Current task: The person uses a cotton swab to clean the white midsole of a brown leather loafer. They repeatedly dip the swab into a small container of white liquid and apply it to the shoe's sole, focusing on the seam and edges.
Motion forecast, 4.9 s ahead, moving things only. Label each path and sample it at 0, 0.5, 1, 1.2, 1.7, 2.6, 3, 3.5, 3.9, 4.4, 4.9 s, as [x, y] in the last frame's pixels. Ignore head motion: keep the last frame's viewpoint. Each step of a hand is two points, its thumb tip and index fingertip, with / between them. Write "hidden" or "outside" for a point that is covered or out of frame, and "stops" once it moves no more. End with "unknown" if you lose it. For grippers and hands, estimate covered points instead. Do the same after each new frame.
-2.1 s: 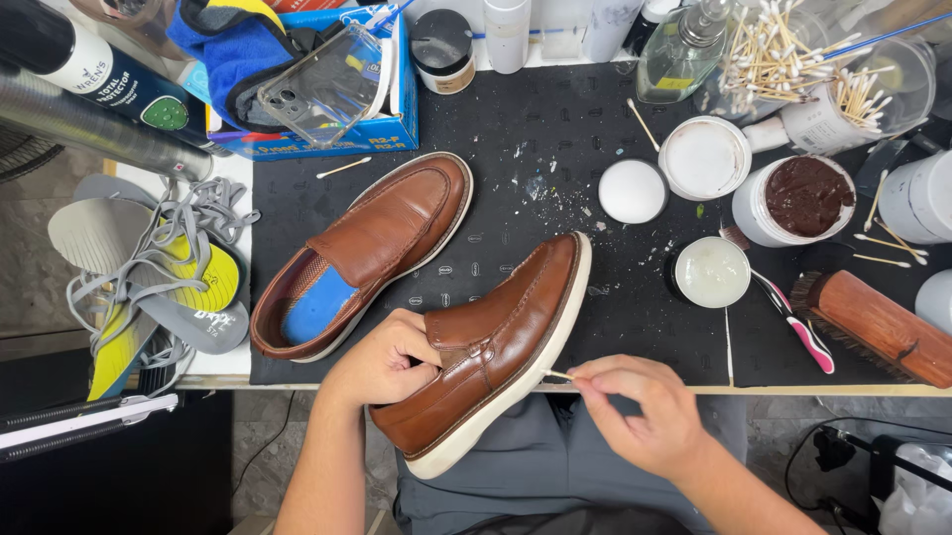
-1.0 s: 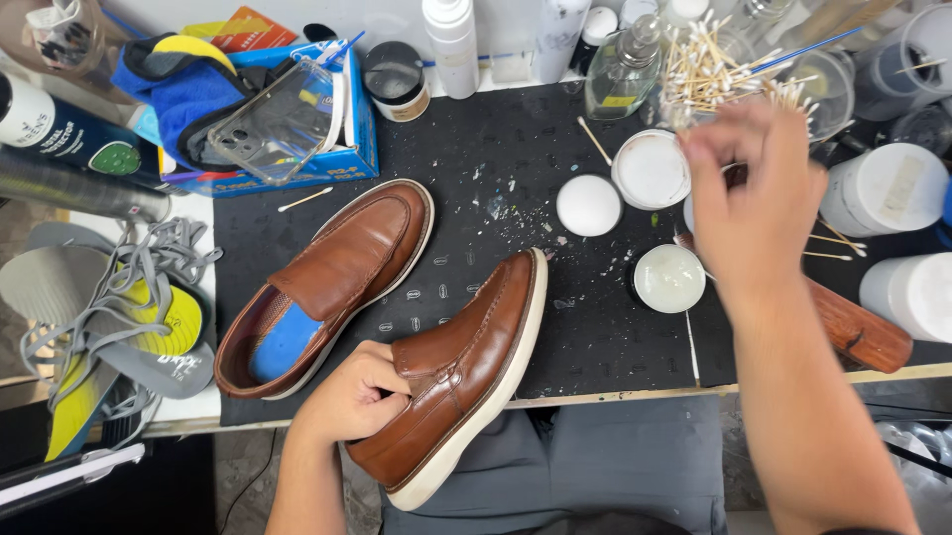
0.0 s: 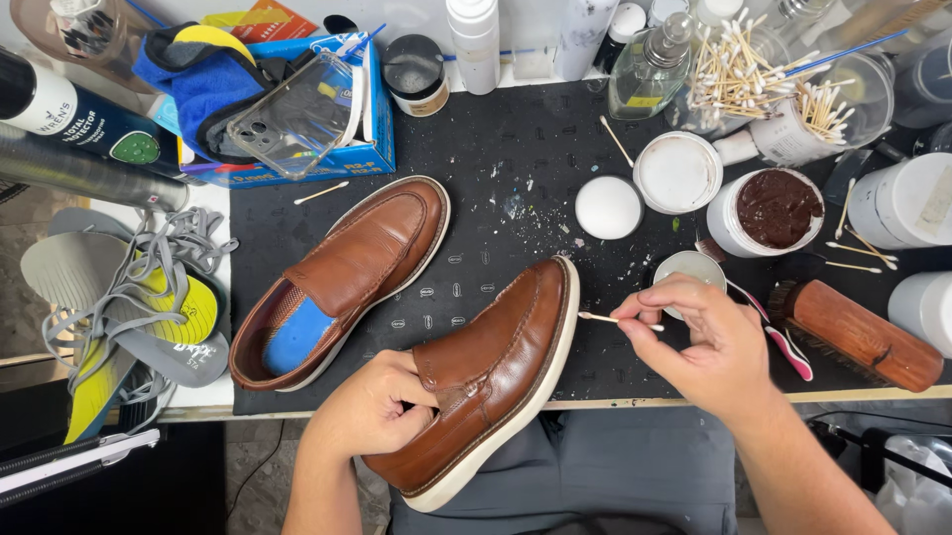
wooden cotton swab: [617, 321] [625, 283] [609, 259] [611, 265] [612, 270] [614, 278] [618, 278] [593, 267] [592, 269] [715, 151] [735, 17]
left hand: [421, 412]/[438, 411] [441, 432]/[449, 427] [444, 430]/[449, 427] [442, 432]/[444, 429] [443, 430]/[439, 431] [438, 413]/[442, 409] [414, 373]/[434, 362] [415, 379]/[431, 370] stops
right hand: [629, 329]/[646, 298] [639, 282]/[651, 264] [615, 262]/[627, 234] [616, 266]/[628, 245] [617, 270]/[634, 254] [629, 278]/[636, 268] [626, 287]/[622, 270] [601, 277]/[597, 260] [600, 281]/[593, 268] [703, 177]/[713, 144] [725, 23]/[743, 16]

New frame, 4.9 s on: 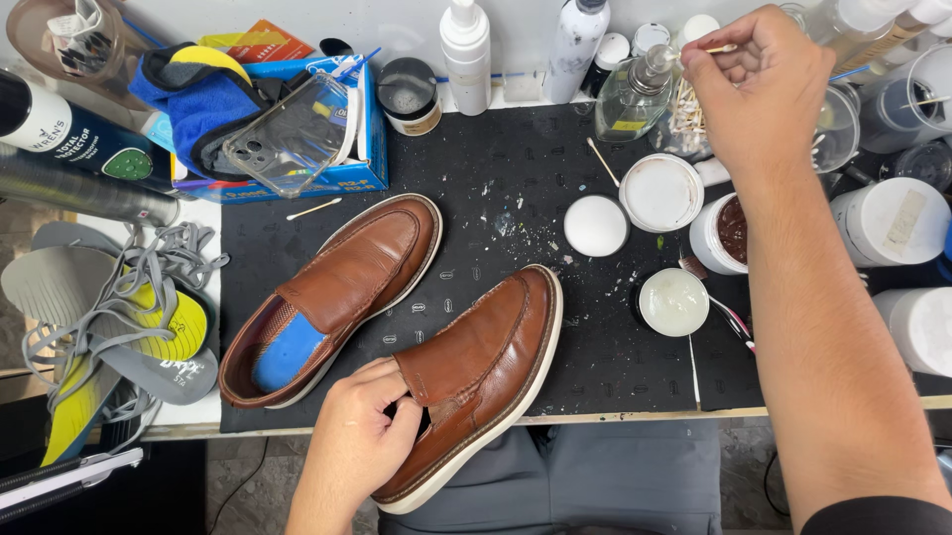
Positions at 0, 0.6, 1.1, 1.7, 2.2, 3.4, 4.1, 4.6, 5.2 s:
brown leather loafer with white sole: [467, 386] [465, 384] [469, 376] [474, 382] [475, 383] [473, 386] [507, 400] [510, 373] [479, 341]
wooden cotton swab: [708, 52] [611, 289] [602, 279] [598, 292] [600, 294] [575, 361] [685, 73] [707, 58] [580, 358]
left hand: [409, 396]/[425, 389] [438, 381]/[404, 397] [427, 355]/[395, 366] [391, 334]/[398, 357] [384, 327]/[398, 344] [396, 353]/[406, 361] [473, 487]/[466, 436] [457, 428]/[489, 413] [431, 415]/[451, 348]
right hand: [700, 57]/[716, 52] [617, 299]/[618, 273] [602, 290]/[603, 274] [604, 301]/[597, 286] [600, 307]/[599, 292] [573, 369]/[572, 358] [694, 83]/[695, 84] [708, 71]/[705, 67] [583, 362]/[581, 351]

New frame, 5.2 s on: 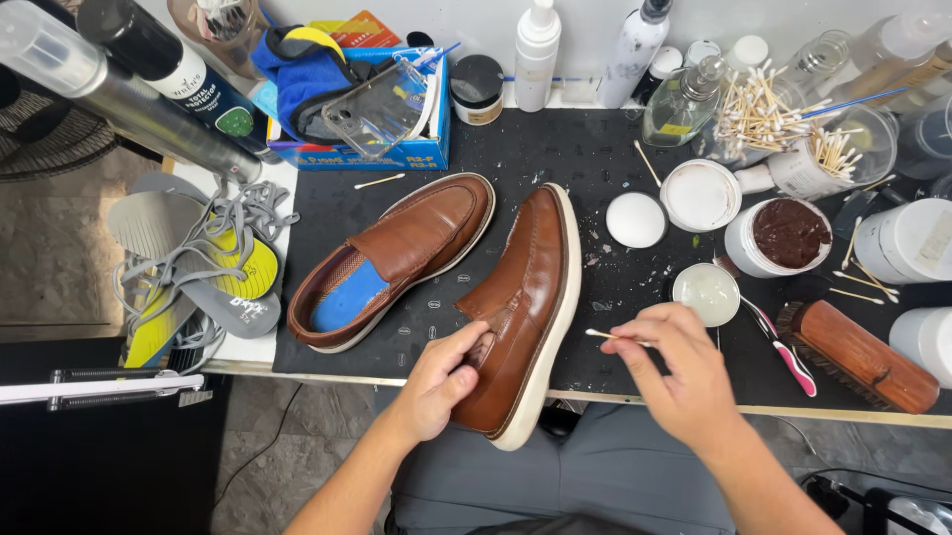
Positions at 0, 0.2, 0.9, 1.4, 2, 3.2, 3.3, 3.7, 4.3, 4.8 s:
brown leather loafer with white sole: [521, 312] [512, 311] [509, 312] [509, 311] [508, 310] [532, 282] stops
wooden cotton swab: [617, 337] [588, 336] [570, 337] [580, 318] [544, 429] [716, 135] [614, 291] [583, 363] [575, 384] [574, 377]
left hand: [471, 372]/[492, 320] [416, 360]/[475, 316] [411, 369]/[471, 320] [414, 379]/[471, 319] [411, 373]/[469, 315] [465, 369]/[493, 291] stops
right hand: [620, 342]/[619, 330] [591, 342]/[593, 330] [571, 342]/[571, 331] [580, 323]/[582, 315] [545, 432]/[547, 425] [723, 161]/[732, 159] [641, 313]/[644, 305] [580, 375]/[586, 368] [579, 391]/[582, 388] [577, 386]/[573, 382]

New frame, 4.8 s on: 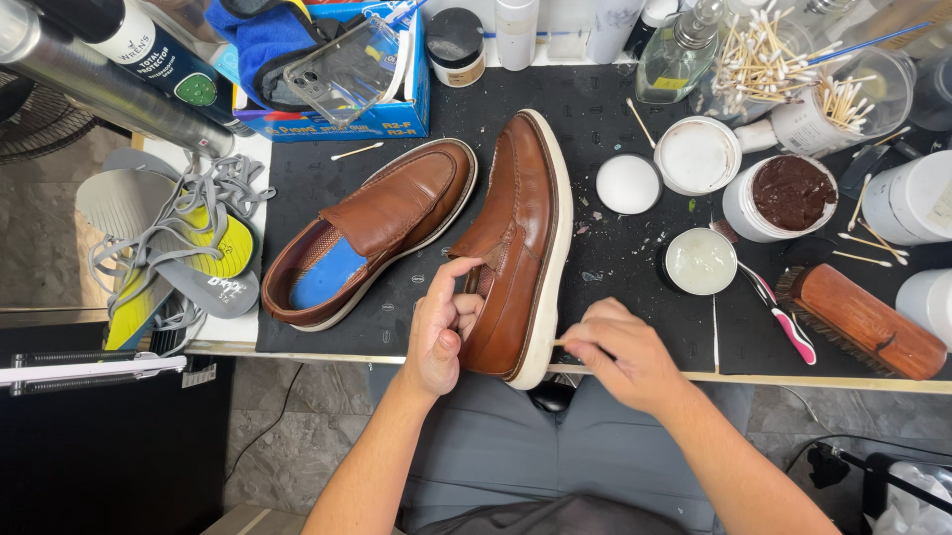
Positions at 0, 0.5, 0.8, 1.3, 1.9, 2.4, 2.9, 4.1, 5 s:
wooden cotton swab: [567, 343] [563, 361] [569, 320] [574, 349] [567, 347] [557, 378] [761, 213] hidden hidden
wooden cotton swab: hidden hidden hidden hidden hidden hidden hidden [834, 89] [754, 1]
left hand: [444, 339]/[478, 261] [448, 333]/[479, 261] [450, 335]/[479, 262] [456, 335]/[483, 264] [461, 337]/[487, 262] [456, 333]/[481, 265] [458, 335]/[476, 264] [465, 336]/[482, 269] [469, 328]/[485, 264]
right hand: [570, 353]/[566, 349] [570, 357]/[570, 351] [577, 323]/[575, 321] [572, 352]/[573, 351] [574, 362]/[571, 361] [572, 373]/[574, 374] [767, 215]/[773, 211] [832, 98]/[847, 82] outside/[773, 3]

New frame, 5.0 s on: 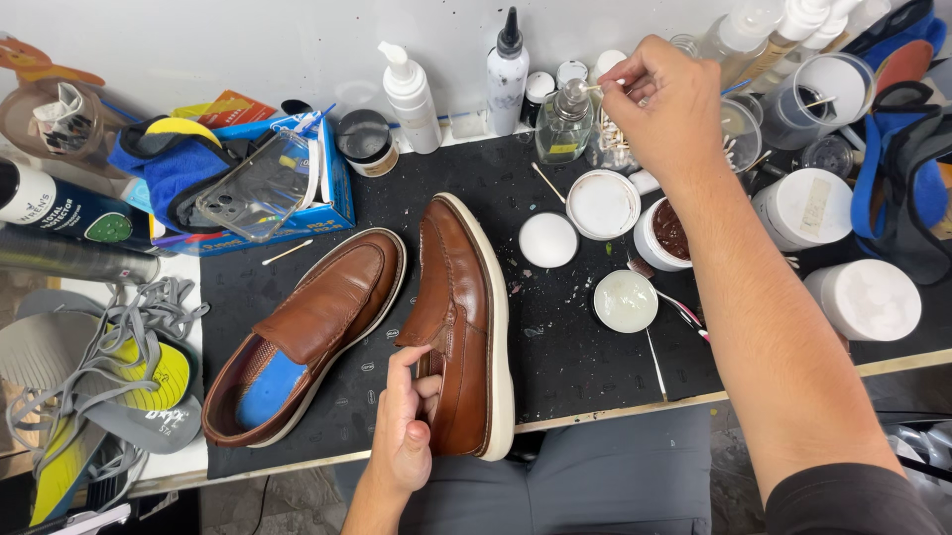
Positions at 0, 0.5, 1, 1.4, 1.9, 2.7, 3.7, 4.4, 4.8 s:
brown leather loafer with white sole: [460, 327] [458, 324] [452, 335] [455, 336] [458, 335] [463, 332] [485, 328] stops
wooden cotton swab: [607, 86] [574, 343] [530, 424] [527, 433] [521, 443] [517, 461] [535, 468] [546, 462] [548, 459]
left hand: [412, 421]/[427, 344] [416, 411]/[428, 339] [407, 416]/[424, 339] [426, 416]/[433, 340] [450, 412]/[440, 338] [450, 416]/[442, 337] [521, 407]/[478, 332] stops
right hand: [609, 81]/[622, 87] [604, 360]/[616, 357] [541, 421]/[534, 414] [544, 436]/[536, 431] [530, 447]/[529, 443] [529, 459]/[530, 456] [534, 464]/[538, 462] [539, 458]/[545, 459] [542, 456]/[547, 457]

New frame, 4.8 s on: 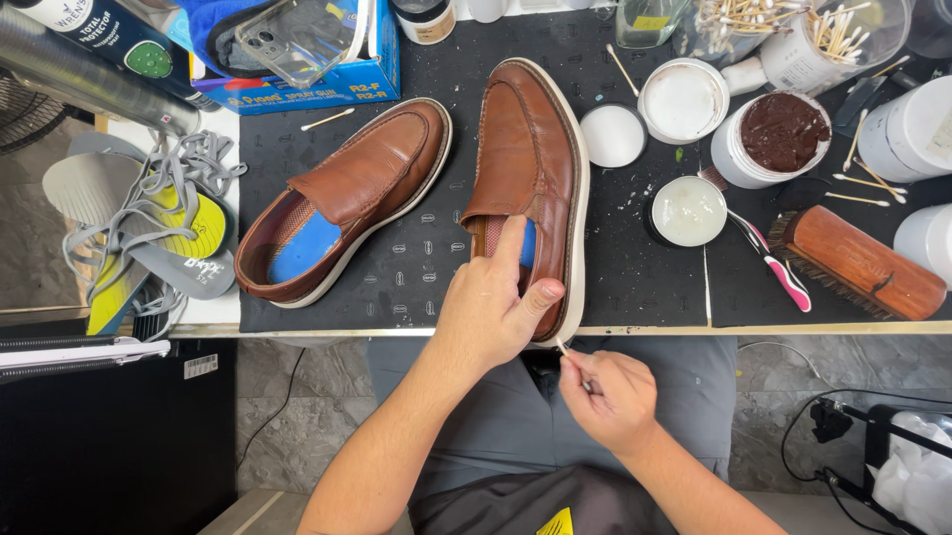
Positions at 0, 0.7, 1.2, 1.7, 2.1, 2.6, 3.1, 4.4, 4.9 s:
brown leather loafer with white sole: [527, 202] [527, 203] [528, 204] [527, 205] [526, 204] [528, 207] [529, 205] [535, 279] [513, 282]
wooden cotton swab: [571, 360] [577, 352] [575, 356] [569, 349] [569, 348] [584, 316] [582, 334] [792, 267] outside
left hand: [563, 287]/[524, 216] [569, 290]/[529, 227] [569, 290]/[529, 227] [559, 294]/[527, 222] [554, 296]/[538, 239] [554, 297]/[540, 238] [545, 295]/[538, 248] [610, 453]/[589, 318] [677, 369]/[580, 248]
right hand: [565, 356]/[571, 357] [573, 349]/[579, 349] [574, 350]/[577, 346] [577, 349]/[581, 346] [576, 346]/[578, 337] [589, 323]/[591, 320] [587, 336]/[587, 328] [787, 276]/[804, 259] outside

